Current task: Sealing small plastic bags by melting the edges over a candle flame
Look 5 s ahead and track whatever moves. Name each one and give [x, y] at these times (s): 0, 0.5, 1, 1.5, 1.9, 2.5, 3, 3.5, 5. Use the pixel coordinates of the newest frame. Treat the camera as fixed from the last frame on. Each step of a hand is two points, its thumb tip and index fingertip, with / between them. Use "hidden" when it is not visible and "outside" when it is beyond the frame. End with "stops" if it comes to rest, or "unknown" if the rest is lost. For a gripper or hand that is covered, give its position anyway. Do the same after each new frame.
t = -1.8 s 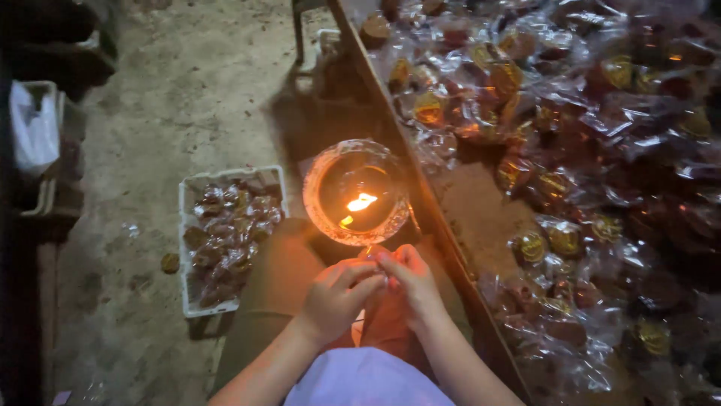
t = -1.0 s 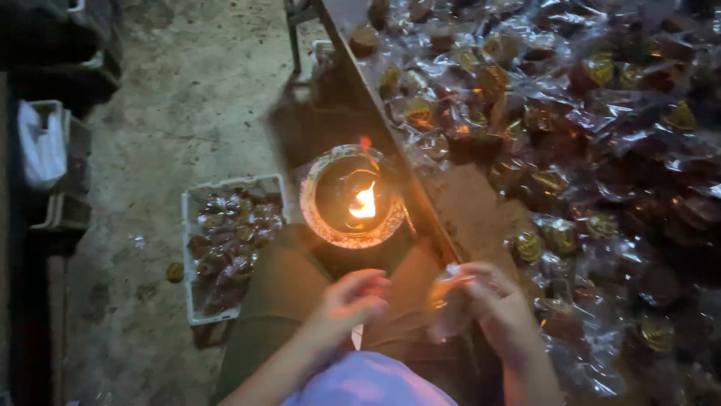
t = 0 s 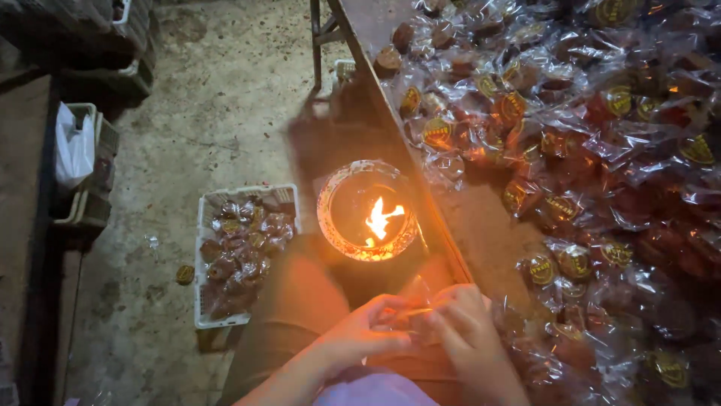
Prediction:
small clear bag with brown sweet: [410, 320] [400, 335] [382, 317] [369, 284] [360, 264] hidden hidden hidden hidden
small clear bag with brown sweet: [540, 270] [540, 270] [540, 270] [540, 270] [540, 270] [534, 266] [421, 302] [402, 323] [397, 286]
left hand: [398, 336]/[407, 309] [406, 357]/[414, 328] [388, 307]/[386, 300] [327, 251]/[328, 239] [357, 275]/[351, 256] [244, 270]/[234, 255] [389, 303]/[397, 283] [403, 331]/[399, 320] [389, 307]/[399, 298]
right hand: [430, 324]/[427, 320] [404, 344]/[404, 329] [401, 312]/[402, 304] [379, 275]/[369, 273] [371, 259]/[369, 256] [514, 271]/[534, 260] [456, 314]/[450, 290] [421, 290]/[426, 291] [413, 268]/[410, 276]

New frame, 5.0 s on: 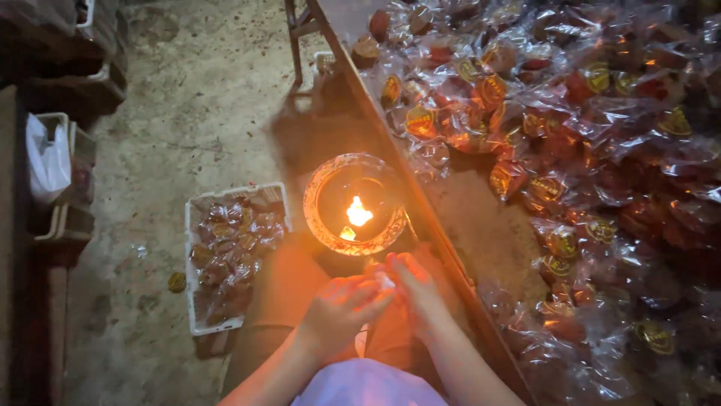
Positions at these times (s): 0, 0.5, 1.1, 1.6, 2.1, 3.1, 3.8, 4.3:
small clear bag with brown sweet: [562, 242] [551, 245] [377, 316] [362, 317] [367, 250] hidden hidden hidden
small clear bag with brown sweet: [557, 266] [557, 266] [557, 266] [557, 266] [557, 266] [554, 266] [387, 315] [365, 313]
left hand: [376, 302]/[385, 293] [251, 281]/[239, 255] [381, 332]/[381, 300] [359, 290]/[364, 286] [342, 279]/[341, 263] [220, 280]/[212, 266] [399, 331]/[399, 304] [334, 263]/[335, 249]
right hand: [399, 261]/[396, 270] [541, 255]/[560, 238] [399, 310]/[411, 279] [373, 307]/[366, 297] [383, 243]/[379, 241] [537, 277]/[560, 271] [412, 302]/[416, 302] [377, 303]/[367, 298]

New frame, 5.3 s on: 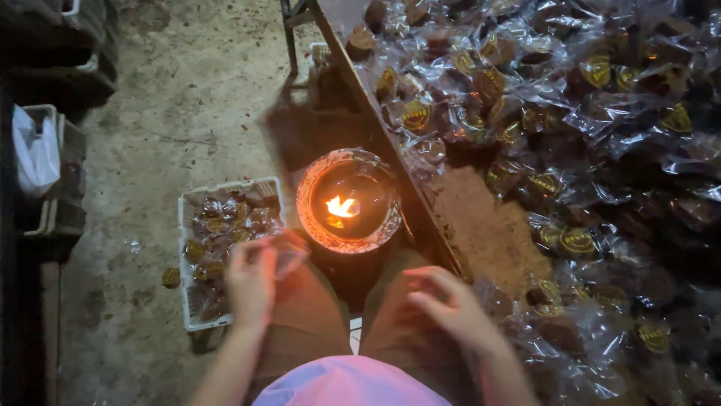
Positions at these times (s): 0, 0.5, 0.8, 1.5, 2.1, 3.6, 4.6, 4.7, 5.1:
small clear bag with brown sweet: [544, 295] [555, 268] [368, 288] [363, 297] [352, 252] hidden hidden hidden hidden
small clear bag with brown sweet: hidden hidden hidden hidden hidden [437, 281] [361, 290] [368, 271] [363, 271]
left hand: [272, 255]/[267, 246] [291, 272]/[296, 262] [370, 298]/[371, 272] [362, 287]/[365, 286] [330, 265]/[325, 244] [375, 282]/[387, 269] [332, 260]/[334, 246] [337, 263]/[344, 250] [358, 277]/[359, 270]
right hand: [420, 299]/[412, 276] [533, 271]/[546, 252] [391, 329]/[414, 263] [374, 309]/[373, 285] [367, 252]/[359, 246] [469, 309]/[467, 275] [376, 278]/[368, 275] [381, 260]/[372, 257] [382, 272]/[376, 272]

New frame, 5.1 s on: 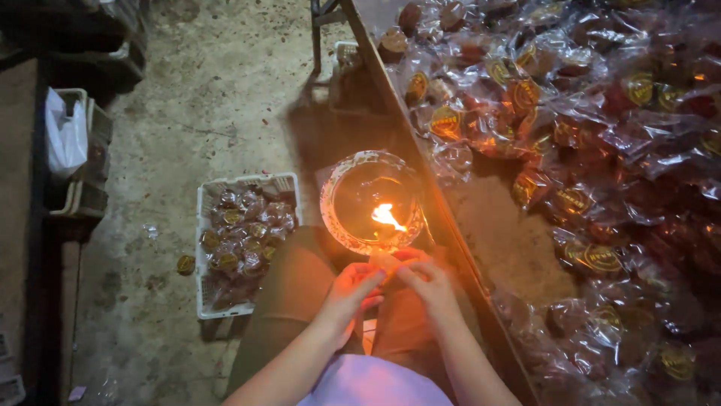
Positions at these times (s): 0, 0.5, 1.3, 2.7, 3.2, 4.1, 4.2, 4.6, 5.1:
small clear bag with brown sweet: [566, 319] [566, 319] [573, 294] [373, 280] hidden hidden hidden hidden hidden
small clear bag with brown sweet: [513, 314] [513, 314] [513, 314] [513, 314] [507, 306] [384, 283] [384, 291] [378, 255] [367, 270]
left hand: [378, 276]/[378, 270] [365, 267]/[360, 254] [293, 270]/[295, 255] [372, 283]/[364, 282] [244, 268]/[236, 252] [389, 297]/[390, 283] [381, 289]/[387, 284] [341, 266]/[339, 253] [364, 276]/[357, 270]
right hand: [402, 273]/[395, 273] [403, 298]/[401, 303] [546, 300]/[562, 291] [391, 292]/[389, 288] [510, 330]/[505, 292] [402, 307]/[404, 279] [389, 305]/[390, 277] [392, 256]/[390, 254] [379, 280]/[374, 283]

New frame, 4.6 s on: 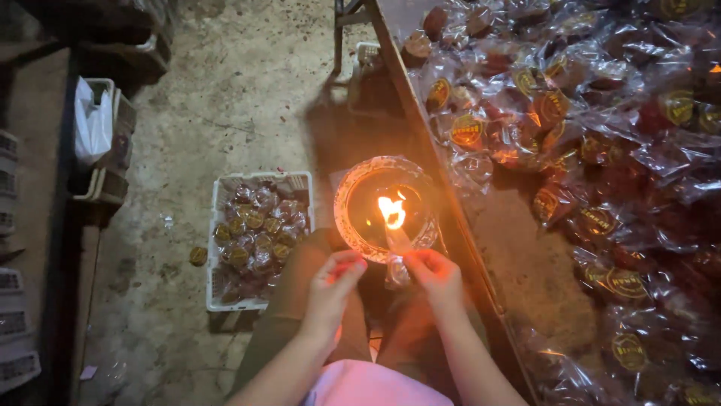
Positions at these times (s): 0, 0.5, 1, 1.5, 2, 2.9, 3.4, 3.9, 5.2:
small clear bag with brown sweet: [398, 262] [386, 276] hidden hidden hidden hidden hidden hidden hidden
small clear bag with brown sweet: [560, 376] [560, 376] [574, 345] [482, 332] [425, 307] [379, 303] [404, 322] [301, 267] hidden
small clear bag with brown sweet: hidden hidden hidden hidden [570, 399] [570, 399] [570, 399] hidden [426, 333]
left hand: [358, 270]/[358, 256] [381, 281]/[375, 275] [250, 266]/[243, 253] [456, 367]/[485, 334] [406, 295]/[419, 300] [361, 280]/[391, 297] [391, 307]/[407, 303] [285, 264]/[305, 254] [429, 334]/[436, 307]
right hand: [410, 263]/[408, 261] [396, 286]/[390, 288] [540, 348]/[563, 335] [507, 330]/[493, 332] [414, 322]/[422, 288] [379, 294]/[395, 301] [434, 297]/[430, 293] [530, 336]/[523, 324] [476, 308]/[476, 312]

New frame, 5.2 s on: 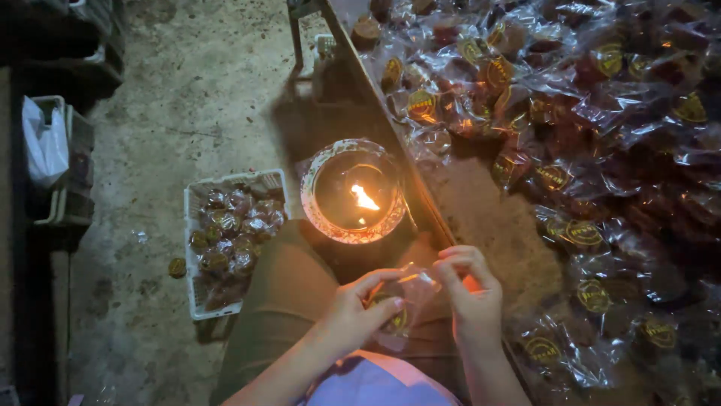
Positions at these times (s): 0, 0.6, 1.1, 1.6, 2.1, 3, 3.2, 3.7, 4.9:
small clear bag with brown sweet: [394, 307] [358, 285] [367, 252] [386, 264] [252, 225] hidden hidden hidden hidden
small clear bag with brown sweet: [543, 351] [543, 351] [543, 351] [543, 351] [536, 342] [364, 254] [356, 240] [382, 254] hidden
small clear bag with brown sweet: hidden hidden hidden hidden hidden [568, 322] [568, 322] [568, 322] [396, 294]
left hand: [396, 306]/[401, 280] [361, 273]/[362, 275] [373, 267]/[360, 251] [379, 281]/[378, 266] [246, 263]/[222, 245] [365, 256]/[354, 238] [368, 247]/[354, 238] [381, 285]/[395, 276] [399, 291]/[402, 274]
right hand: [436, 275]/[436, 278] [372, 286]/[366, 282] [366, 227]/[369, 237] [394, 262]/[409, 266] [532, 356]/[537, 320] [372, 251]/[372, 255] [365, 224]/[369, 229] [398, 253]/[398, 255] [457, 290]/[456, 281]

